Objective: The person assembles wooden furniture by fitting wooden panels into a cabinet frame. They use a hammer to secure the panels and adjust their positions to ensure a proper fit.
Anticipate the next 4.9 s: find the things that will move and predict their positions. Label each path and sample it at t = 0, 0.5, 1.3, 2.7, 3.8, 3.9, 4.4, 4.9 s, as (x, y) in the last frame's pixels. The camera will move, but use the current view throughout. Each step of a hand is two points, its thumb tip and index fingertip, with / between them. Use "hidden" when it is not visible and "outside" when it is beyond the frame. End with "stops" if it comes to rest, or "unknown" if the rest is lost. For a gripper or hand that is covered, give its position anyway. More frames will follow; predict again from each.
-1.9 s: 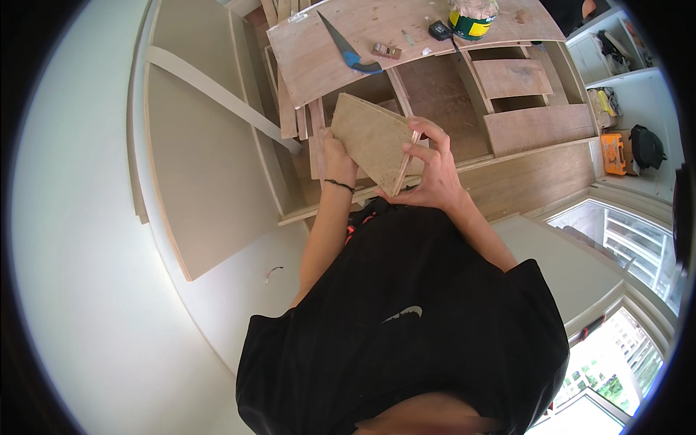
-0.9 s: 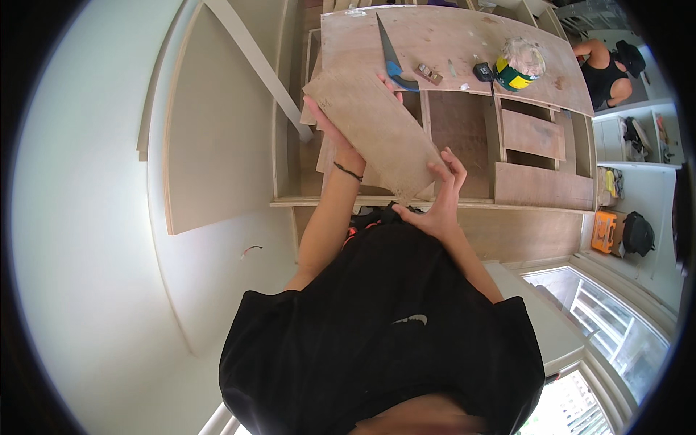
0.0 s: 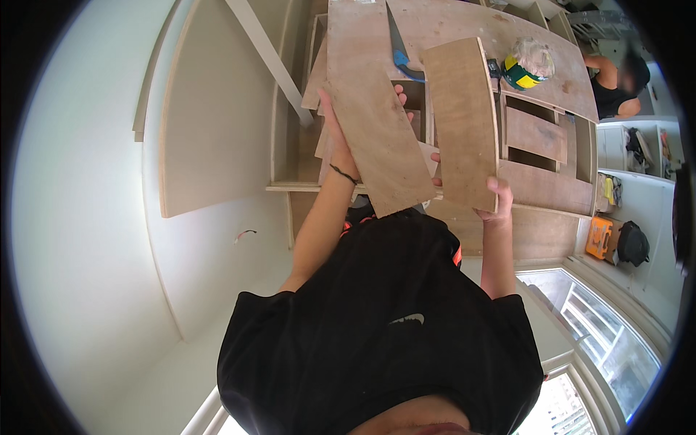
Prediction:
narrow plywood board with dark knots: (381, 141) (368, 150) (400, 162) (376, 153) (401, 146) (397, 149) (393, 154) (385, 156)
narrow plywood board: (463, 122) (442, 130) (404, 160) (378, 150) (404, 143) (401, 146) (399, 151) (387, 148)
left hand: (316, 91)/(388, 79) (323, 82)/(378, 85) (370, 95)/(434, 115) (328, 99)/(403, 98) (372, 72)/(359, 58) (368, 65)/(363, 57) (335, 54)/(370, 53) (366, 100)/(371, 101)
right hand: (491, 177)/(449, 141) (501, 167)/(501, 136) (390, 114)/(388, 85) (413, 162)/(412, 154) (422, 193)/(442, 147) (422, 186)/(441, 141) (422, 177)/(429, 137) (419, 160)/(405, 143)

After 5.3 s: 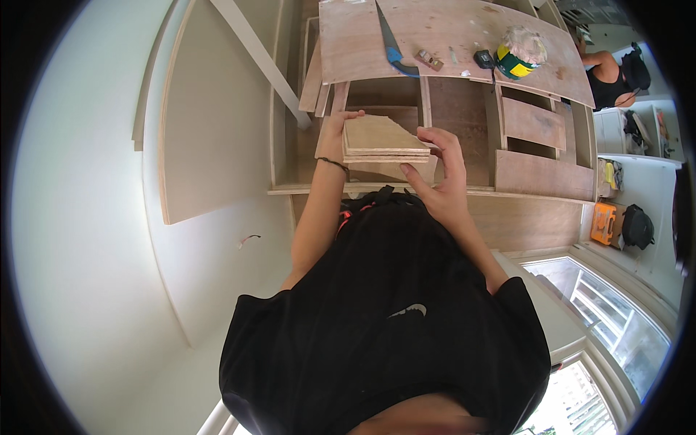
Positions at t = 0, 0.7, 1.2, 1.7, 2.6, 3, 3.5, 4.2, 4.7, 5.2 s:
narrow plywood board with dark knots: (383, 146) (405, 136) (406, 134) (403, 135) (405, 130) (389, 123) (384, 119) (395, 112) (397, 117) (392, 122)
narrow plywood board: (382, 135) (403, 124) (401, 121) (398, 124) (398, 121) (381, 116) (376, 113) (397, 115) (399, 122) (393, 126)
left hand: (356, 112)/(361, 111) (370, 106)/(378, 102) (368, 102)/(379, 97) (372, 106)/(398, 106) (385, 110)/(401, 114) (373, 105)/(386, 105) (368, 99)/(378, 103) (401, 126)/(374, 94) (349, 116)/(370, 92) (345, 119)/(364, 95)
right hand: (411, 168)/(421, 133) (366, 152)/(465, 114) (368, 142)/(452, 112) (358, 153)/(414, 118) (374, 174)/(429, 119) (403, 164)/(467, 104) (397, 164)/(446, 105) (411, 129)/(420, 104) (411, 140)/(428, 108) (406, 145)/(421, 112)

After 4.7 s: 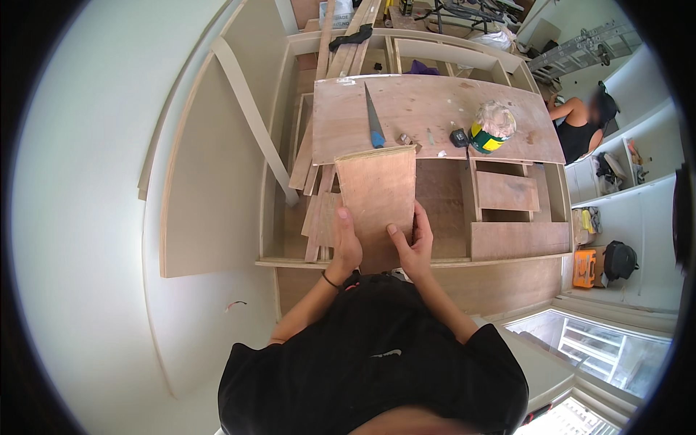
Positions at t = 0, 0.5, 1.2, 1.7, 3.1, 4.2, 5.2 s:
narrow plywood board with dark knots: (377, 207) (372, 211) (346, 230) (353, 222) (384, 234) (399, 235) (399, 237)
narrow plywood board: (378, 211) (373, 215) (345, 232) (350, 221) (384, 230) (400, 230) (400, 233)
left hand: (338, 207)/(355, 184) (335, 210)/(350, 187) (290, 188)/(301, 184) (272, 189)/(278, 191) (345, 260)/(343, 262) (390, 247)/(387, 238) (358, 243)/(348, 238)
right hand: (388, 226)/(404, 197) (384, 230)/(398, 201) (359, 240)/(364, 215) (375, 239)/(390, 213) (385, 234)/(399, 228) (404, 245)/(411, 241) (393, 244)/(413, 237)

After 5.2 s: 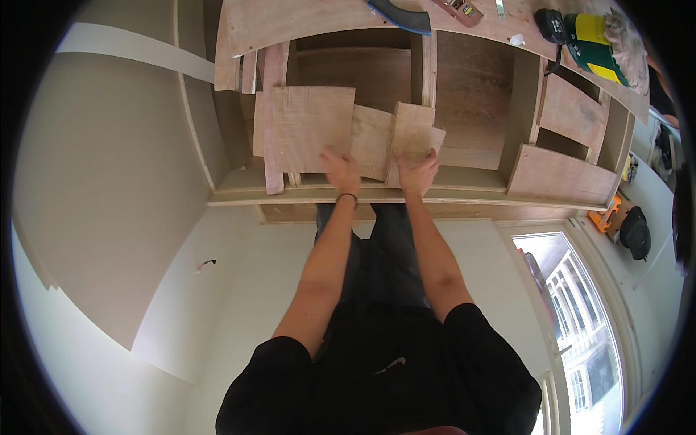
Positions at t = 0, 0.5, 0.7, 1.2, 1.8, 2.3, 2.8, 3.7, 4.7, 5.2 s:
narrow plywood board with dark knots: (409, 145) (410, 143) (420, 150) (419, 143) (341, 127) (341, 133) (338, 135) (337, 136) (343, 134) (345, 132)
narrow plywood board: (412, 141) (412, 140) (423, 148) (421, 140) (344, 124) (421, 143) stops
wide plywood panel: (310, 129) (325, 129) (340, 131) (349, 131) (353, 128) (356, 134) stops
left hand: (344, 155)/(327, 146) (322, 148)/(286, 144) (340, 150)/(305, 144) (328, 151)/(312, 143) (317, 144)/(314, 139) (326, 141)/(316, 134) (320, 145)/(316, 135) (323, 131)/(320, 117) (320, 154)/(320, 143) (322, 159)/(323, 149)
right hand: (400, 156)/(432, 148) (392, 158)/(430, 144) (401, 161)/(440, 150) (400, 157)/(436, 144) (333, 156)/(367, 131) (403, 154)/(437, 147) (351, 150)/(360, 132) (360, 160)/(363, 150) (343, 153)/(365, 134) (350, 149)/(366, 126)

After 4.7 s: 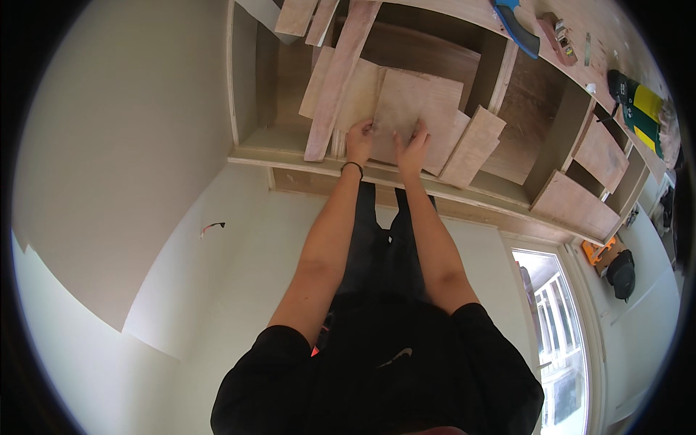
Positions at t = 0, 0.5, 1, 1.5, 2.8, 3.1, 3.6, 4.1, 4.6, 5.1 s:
left hand: (369, 130)/(370, 118) (370, 135)/(373, 125) (369, 152)/(373, 142) (372, 148)/(373, 142) (371, 156)/(374, 148) (376, 137)/(375, 126) (376, 129)/(375, 121) (379, 100)/(375, 94) (377, 103)/(373, 97) (391, 120)/(367, 107)
right hand: (396, 135)/(422, 121) (402, 132)/(424, 113) (403, 132)/(425, 113) (404, 132)/(426, 112) (409, 141)/(427, 131) (407, 138)/(423, 130) (402, 138)/(420, 125) (404, 129)/(424, 110) (405, 129)/(423, 111) (439, 115)/(453, 108)

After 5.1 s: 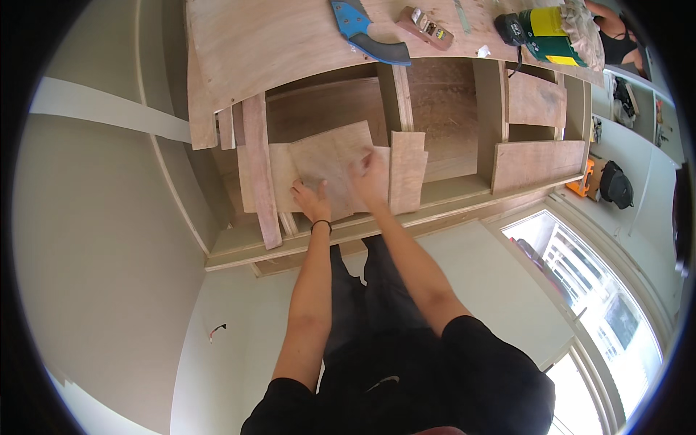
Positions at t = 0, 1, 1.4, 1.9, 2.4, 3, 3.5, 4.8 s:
slim utility knife: (462, 15) (462, 15) (462, 15) (462, 15) (462, 36) (376, 144) (340, 137) (338, 132)
left hand: (324, 182)/(299, 180) (334, 200)/(308, 208) (345, 200)/(317, 209) (337, 189)/(305, 162) (332, 190)/(320, 144) (330, 189)/(320, 140) (327, 173)/(321, 141) (335, 191)/(322, 138)
right hand: (359, 160)/(369, 147) (457, 21)/(468, 12) (465, 30)/(472, 24) (456, 58)/(463, 30) (457, 55)/(459, 40) (384, 153)/(386, 144) (344, 141)/(341, 131) (340, 140)/(336, 134)

